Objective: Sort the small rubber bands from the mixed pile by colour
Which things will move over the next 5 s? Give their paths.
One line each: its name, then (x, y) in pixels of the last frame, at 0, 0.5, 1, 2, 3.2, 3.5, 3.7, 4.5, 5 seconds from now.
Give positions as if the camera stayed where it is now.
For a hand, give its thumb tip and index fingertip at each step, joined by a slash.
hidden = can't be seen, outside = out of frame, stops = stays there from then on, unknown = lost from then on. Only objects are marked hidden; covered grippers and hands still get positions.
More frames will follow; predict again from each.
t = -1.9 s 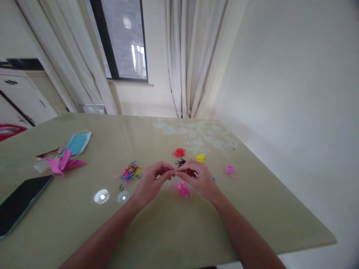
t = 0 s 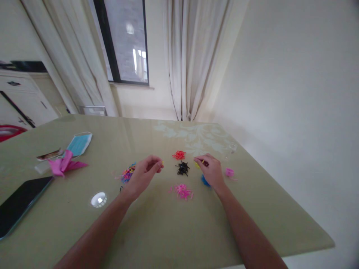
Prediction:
small yellow rubber band: (163, 164) (175, 174) (176, 173) hidden hidden hidden hidden hidden hidden
left hand: (162, 162)/(162, 164) (174, 173)/(174, 173) (175, 173)/(175, 175) (138, 168)/(138, 172) (173, 170)/(173, 172) (175, 171)/(174, 176) (176, 171)/(174, 178) (140, 169)/(141, 174) (144, 166)/(144, 168)
right hand: (195, 159)/(194, 161) (176, 173)/(176, 175) (179, 172)/(180, 176) (202, 163)/(199, 163) (176, 175)/(177, 177) (180, 173)/(178, 180) (182, 172)/(179, 182) (200, 163)/(199, 164) (202, 159)/(200, 160)

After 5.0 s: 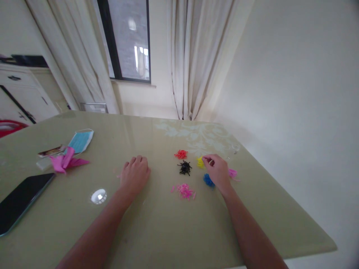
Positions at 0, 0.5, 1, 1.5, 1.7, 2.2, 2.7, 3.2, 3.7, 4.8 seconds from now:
small yellow rubber band: hidden hidden hidden (178, 174) (178, 175) (178, 173) (198, 159) hidden hidden hidden
left hand: (146, 165)/(145, 167) (146, 162)/(147, 164) (154, 162)/(155, 163) (177, 176)/(177, 176) (177, 177)/(177, 175) (175, 171)/(176, 174) (155, 167)/(158, 167) (139, 167)/(143, 171) (140, 166)/(143, 170) (176, 174)/(177, 173)
right hand: (204, 159)/(202, 160) (191, 165)/(188, 166) (187, 166)/(185, 169) (179, 175)/(177, 175) (179, 174)/(178, 176) (182, 171)/(182, 175) (199, 159)/(199, 160) (203, 162)/(201, 163) (203, 158)/(201, 159) (180, 173)/(177, 175)

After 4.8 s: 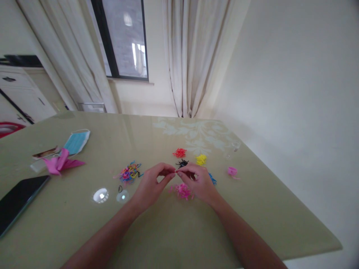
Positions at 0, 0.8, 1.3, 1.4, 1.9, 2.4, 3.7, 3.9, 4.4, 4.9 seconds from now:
small blue rubber band: hidden hidden hidden hidden hidden hidden (171, 171) (172, 172) (175, 172) (198, 169)
left hand: (174, 173)/(175, 172) (174, 173)/(175, 172) (175, 172)/(175, 176) (175, 173)/(176, 177) (170, 168)/(171, 171) (145, 169)/(148, 170) (172, 169)/(173, 168) (173, 171)/(173, 171) (173, 172)/(172, 171) (139, 168)/(139, 170)
right hand: (178, 173)/(175, 174) (180, 173)/(177, 174) (181, 173)/(180, 177) (182, 174)/(182, 179) (182, 168)/(182, 171) (182, 148)/(181, 153) (173, 172)/(172, 172) (173, 172)/(173, 172) (177, 172)/(177, 171) (201, 167)/(202, 170)

